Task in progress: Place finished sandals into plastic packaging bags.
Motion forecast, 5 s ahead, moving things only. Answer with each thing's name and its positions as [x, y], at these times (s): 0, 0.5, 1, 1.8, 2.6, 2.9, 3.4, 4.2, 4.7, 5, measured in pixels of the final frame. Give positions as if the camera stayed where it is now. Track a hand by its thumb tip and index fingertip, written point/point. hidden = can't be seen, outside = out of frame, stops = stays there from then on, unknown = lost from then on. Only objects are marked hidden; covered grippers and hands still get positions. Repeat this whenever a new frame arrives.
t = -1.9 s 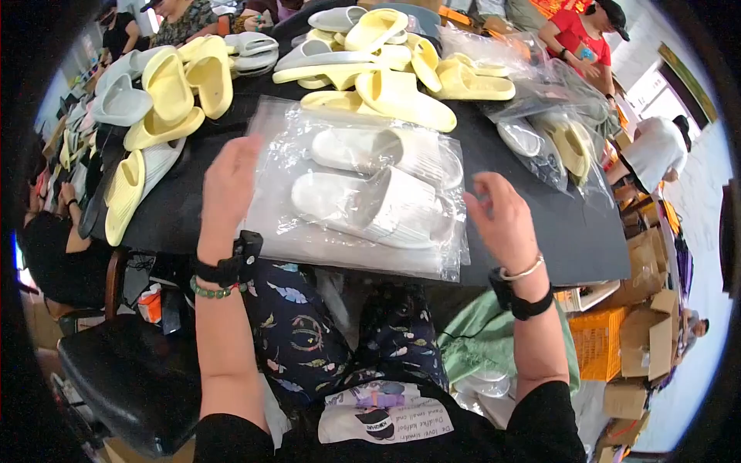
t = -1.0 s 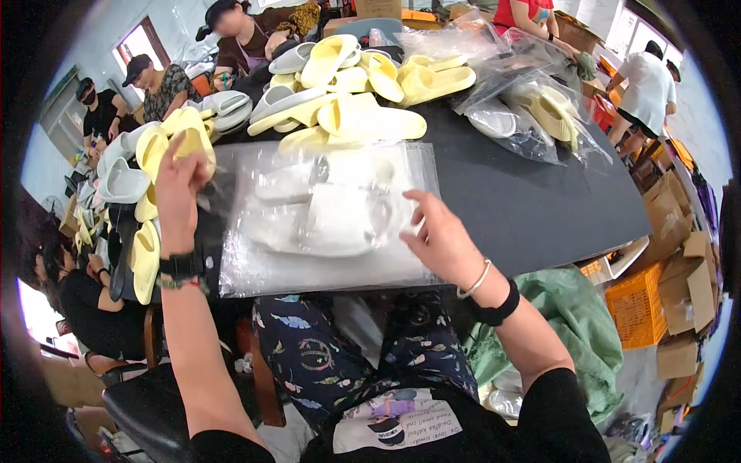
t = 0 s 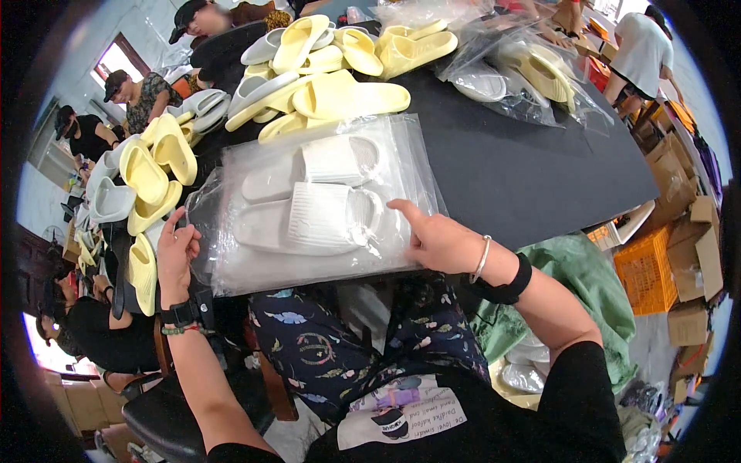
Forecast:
light grey ribbed sandal: [313, 167] [313, 167] [313, 167] [329, 166] [228, 201] [236, 184] [196, 196] [272, 143] [286, 171] [291, 168]
light grey ribbed sandal: [310, 221] [310, 221] [310, 221] [319, 225] [237, 253] [259, 230] [218, 239] [334, 184] [346, 196] [348, 198]
clear plastic bag: [299, 206] [304, 203] [307, 207] [314, 206] [311, 204] [310, 206] [313, 204] stops
left hand: [189, 225]/[184, 209] [185, 223]/[196, 217] [222, 247]/[230, 228] [304, 207]/[319, 185] [221, 236]/[225, 218] [243, 209]/[247, 196] [198, 219]/[200, 212] [303, 160]/[296, 164] [314, 176]/[308, 173] [300, 189]/[269, 178]
right hand: [410, 254]/[397, 206] [408, 227]/[382, 143] [397, 219]/[391, 145] [399, 228]/[389, 150] [378, 223]/[364, 144] [393, 259]/[367, 187] unknown

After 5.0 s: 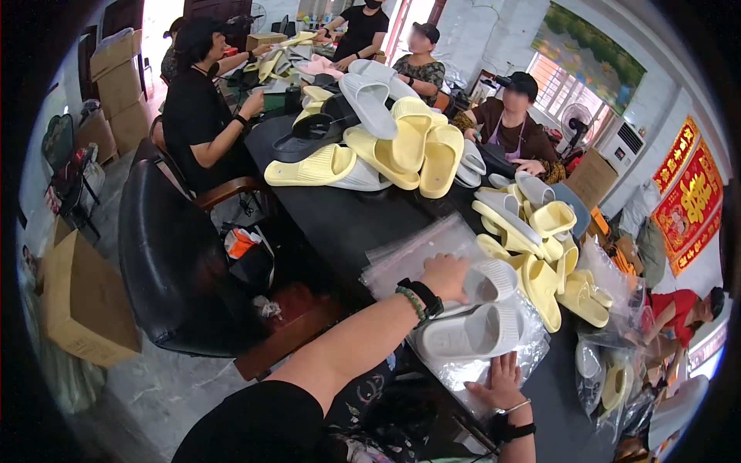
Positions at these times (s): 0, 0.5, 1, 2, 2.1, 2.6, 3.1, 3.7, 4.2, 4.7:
light grey ribbed sandal: [479, 282] [473, 280] [459, 269] [405, 234] [402, 233] [408, 226] [472, 225] [417, 52] [385, 102] [403, 99]
light grey ribbed sandal: [471, 332] [476, 334] [467, 323] [432, 268] [432, 268] [432, 268] [448, 287] [497, 71] [413, 83] hidden
left hand: [465, 297]/[459, 266] [480, 314]/[476, 299] [471, 298]/[470, 288] [386, 254]/[362, 222] [384, 255]/[361, 222] [394, 223]/[374, 218] [434, 215]/[422, 201] [406, 60]/[390, 65] [373, 120]/[369, 130] [446, 194]/[442, 170]

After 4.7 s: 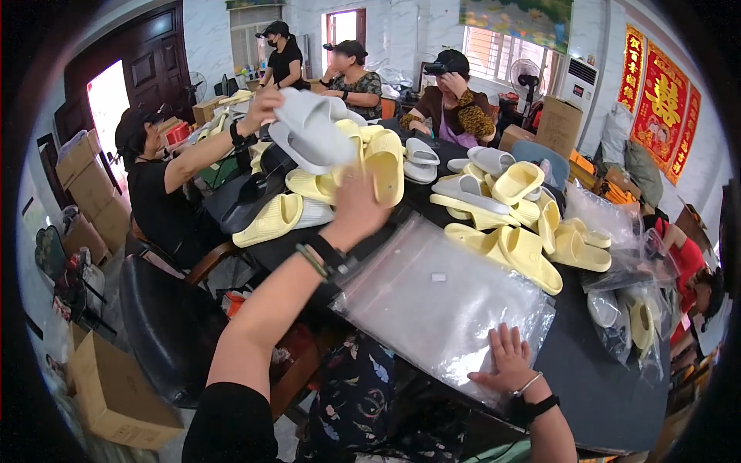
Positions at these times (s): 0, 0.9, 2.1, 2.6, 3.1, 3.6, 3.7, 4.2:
left hand: [386, 199]/[374, 177] [477, 351]/[487, 329] [459, 327]/[476, 312] stops

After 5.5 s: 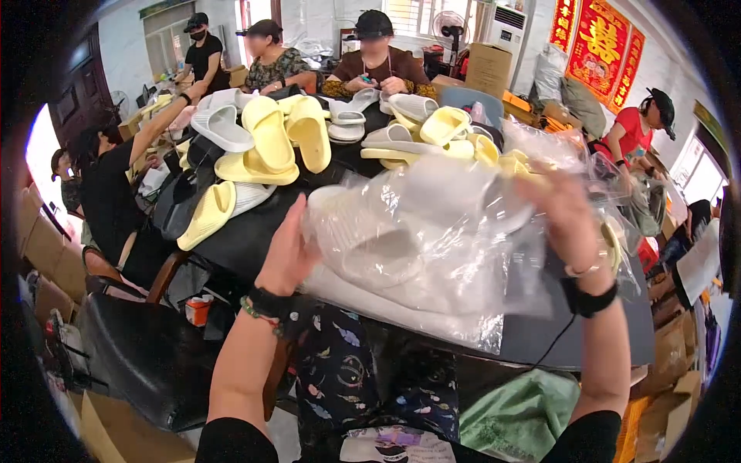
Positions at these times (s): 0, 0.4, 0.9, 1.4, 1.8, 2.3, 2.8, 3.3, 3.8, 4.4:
light grey ribbed sandal: [457, 197] [405, 238] [402, 239] [408, 233] [416, 234] [416, 234] [418, 235] [399, 224] [390, 221] [238, 179]
light grey ribbed sandal: [365, 237] [353, 259] [353, 261] [363, 260] [348, 254] [348, 254] [386, 273] [353, 258] [376, 265] [270, 221]
clear plastic bag: [428, 237] [400, 258] [403, 260] [405, 258] [406, 261] [399, 256] [401, 259] [397, 257] [402, 260] [392, 268]
left hand: [299, 198]/[331, 192] [314, 241]/[295, 208] [438, 338]/[455, 315] [441, 335]/[458, 323] [407, 250]/[409, 230] [345, 244]/[358, 221] [382, 246]/[409, 236] [354, 241]/[369, 229] [386, 241]/[378, 234] [247, 203]/[249, 194]
right hand: [540, 207]/[520, 189] [497, 253]/[485, 242] [475, 250]/[481, 244] [485, 232]/[487, 223] [470, 285]/[485, 226] [466, 324]/[475, 254] [468, 326]/[478, 255] [465, 322]/[473, 252] [475, 325]/[484, 255] [471, 324]/[481, 255]

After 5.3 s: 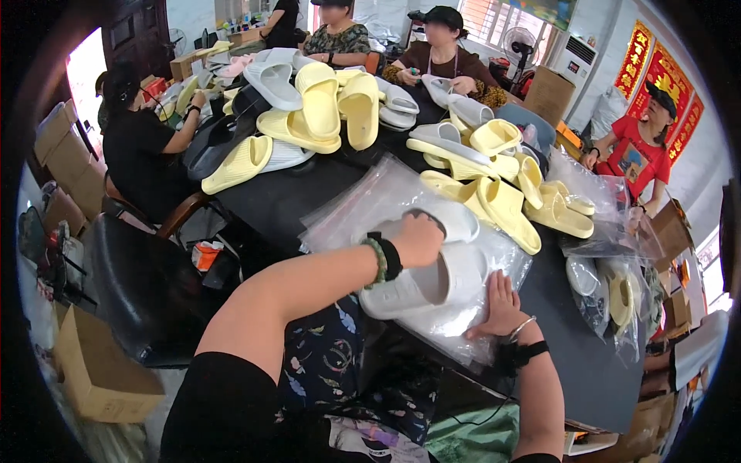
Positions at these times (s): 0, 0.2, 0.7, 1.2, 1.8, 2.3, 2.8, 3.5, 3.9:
light grey ribbed sandal: [431, 223] [410, 212] [351, 185] [348, 189] [337, 190] [337, 190] [337, 190] [459, 67] [343, 57]
light grey ribbed sandal: [426, 284] [419, 270] [387, 232] [391, 230] [387, 231] [386, 229] [374, 220] outside [311, 65]
left hand: [430, 251]/[427, 245] [419, 239]/[415, 232] [383, 199]/[378, 194] [387, 200]/[381, 194] [382, 215]/[366, 184] [373, 278]/[362, 242] [350, 257]/[352, 231] [365, 32]/[357, 28] [324, 82]/[317, 90]
right hand: [466, 340]/[494, 275] [468, 340]/[496, 273] [473, 341]/[501, 273] [449, 357]/[471, 310] [446, 354]/[472, 310] unknown

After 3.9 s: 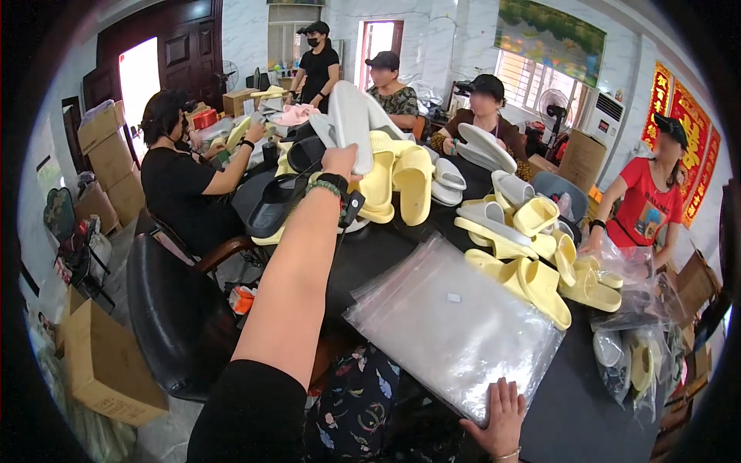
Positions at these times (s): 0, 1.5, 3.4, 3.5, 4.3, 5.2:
light grey ribbed sandal: hidden hidden outside outside hidden [464, 292]
light grey ribbed sandal: hidden hidden outside outside [699, 361] [399, 294]
clear plastic bag: hidden hidden outside outside hidden [473, 323]
left hand: [361, 143]/[353, 150] [480, 374]/[494, 358] [478, 357]/[495, 344] [475, 355]/[491, 342] [476, 369]/[490, 353] [491, 364]/[505, 339]
right hand: [464, 424]/[499, 385] [465, 416]/[497, 384] outside outside unknown

